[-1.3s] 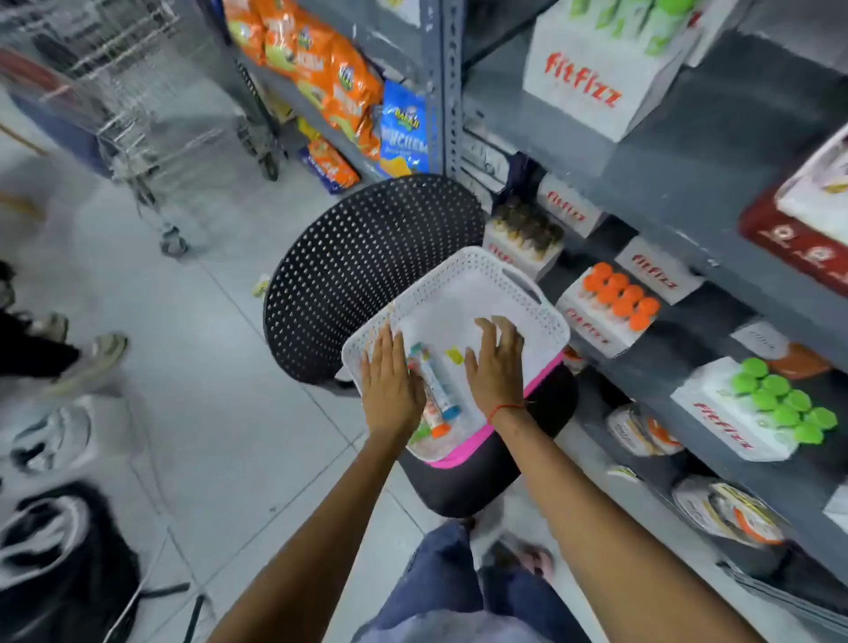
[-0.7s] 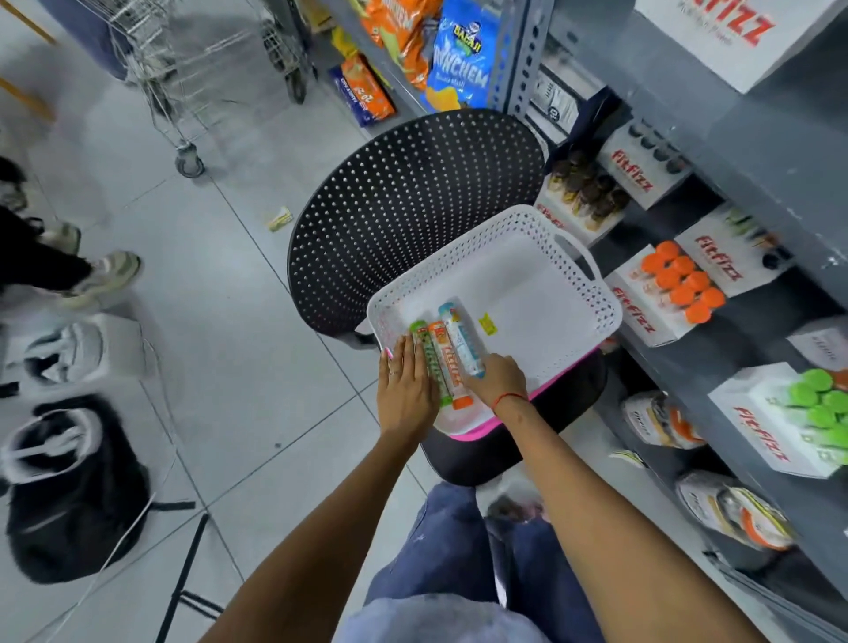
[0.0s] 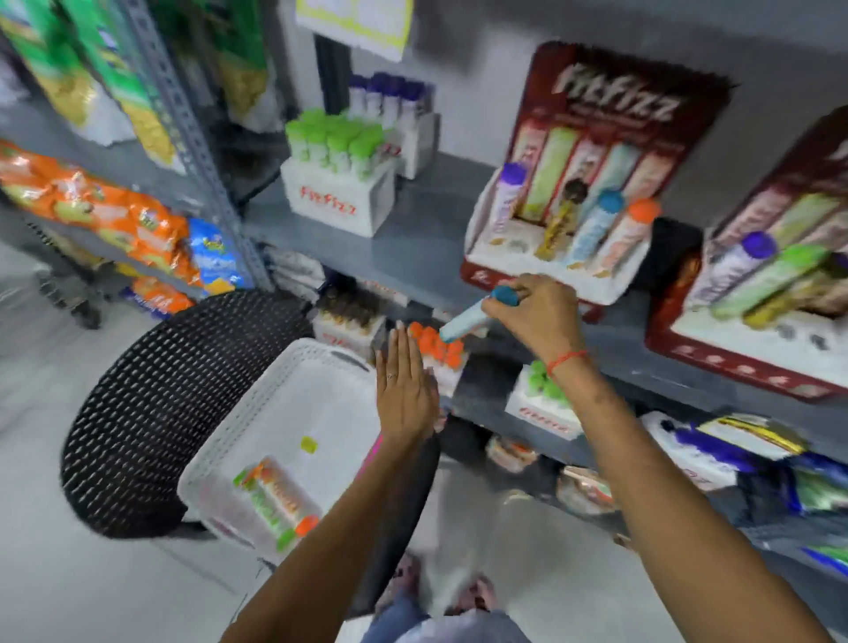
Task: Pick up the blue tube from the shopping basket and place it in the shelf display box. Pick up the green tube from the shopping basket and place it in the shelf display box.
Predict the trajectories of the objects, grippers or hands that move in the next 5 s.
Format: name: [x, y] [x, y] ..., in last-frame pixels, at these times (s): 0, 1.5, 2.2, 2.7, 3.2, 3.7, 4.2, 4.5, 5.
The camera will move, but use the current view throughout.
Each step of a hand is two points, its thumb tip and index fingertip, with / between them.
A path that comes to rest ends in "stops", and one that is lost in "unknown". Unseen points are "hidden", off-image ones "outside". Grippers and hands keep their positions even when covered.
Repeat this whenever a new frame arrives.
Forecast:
blue-capped tablet tube: [477, 313] outside outside outside outside hidden hidden hidden hidden
left hand: [426, 373]/[408, 338] [680, 383]/[642, 326] [682, 380]/[646, 326] [682, 380]/[645, 326] [687, 382]/[642, 326] [440, 413]/[421, 381] [244, 531]/[210, 514] [240, 533]/[211, 515] [237, 532]/[209, 514]
right hand: [483, 303]/[497, 304] outside outside outside outside [468, 363]/[471, 340] [289, 501]/[283, 490] [267, 537]/[266, 518] [268, 523]/[268, 515]

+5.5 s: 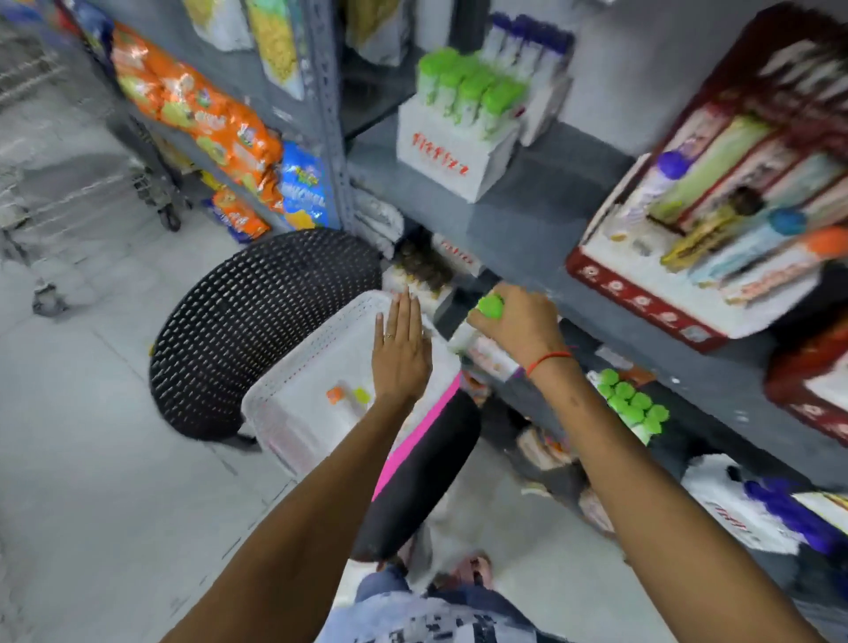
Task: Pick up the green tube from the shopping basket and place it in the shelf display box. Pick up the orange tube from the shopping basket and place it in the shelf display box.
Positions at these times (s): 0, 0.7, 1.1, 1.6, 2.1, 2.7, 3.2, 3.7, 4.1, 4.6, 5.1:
green-capped tablet tube: [477, 322] [685, 207] [671, 216] stops
orange-capped tablet tube: [346, 407] [346, 407] [346, 407] [346, 407] [346, 407] [346, 407] [346, 407] [309, 445] [329, 427] [638, 371] outside
left hand: [422, 335]/[409, 300] [576, 306]/[543, 254] [580, 307]/[545, 253] [581, 307]/[548, 254] [582, 307]/[547, 253] [580, 303]/[547, 251] [324, 404]/[295, 376] [282, 452]/[260, 427] [298, 438]/[281, 410] [530, 362]/[521, 321] [799, 427]/[790, 366]
right hand: [469, 314]/[490, 309] [708, 169]/[746, 165] [685, 191]/[727, 172] [689, 197]/[720, 168] [696, 192]/[705, 162] [693, 173]/[736, 136] [374, 395]/[370, 374] [315, 469]/[331, 461] [345, 428]/[360, 412] [643, 365]/[657, 346] outside

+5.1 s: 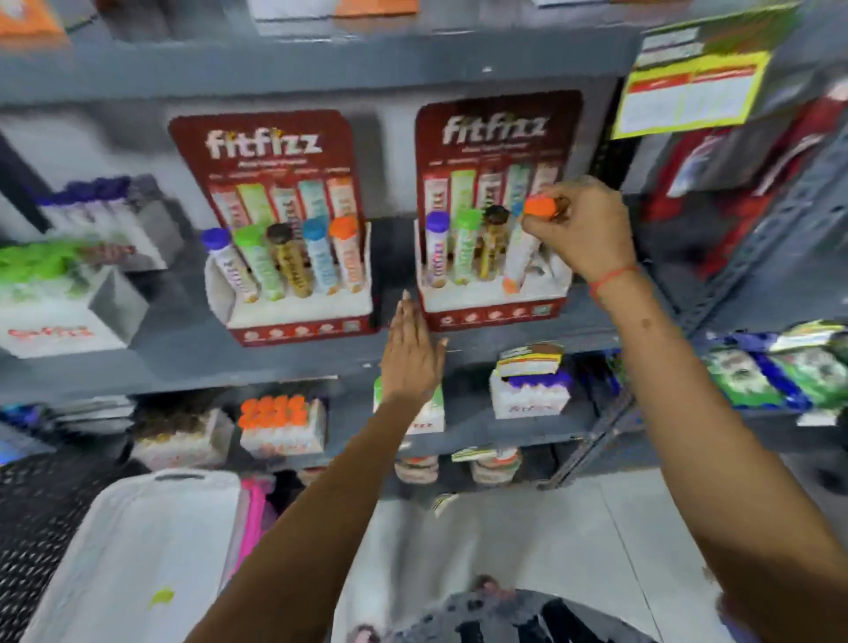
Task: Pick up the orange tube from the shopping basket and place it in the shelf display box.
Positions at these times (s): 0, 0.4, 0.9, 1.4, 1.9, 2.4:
orange-capped tablet tube: [525, 245] [558, 229] [553, 235] stops
right hand: [526, 216]/[538, 212] [555, 209]/[566, 200] [545, 222]/[554, 211] [541, 224]/[542, 204] [552, 223]/[540, 204] [542, 222]/[542, 200]

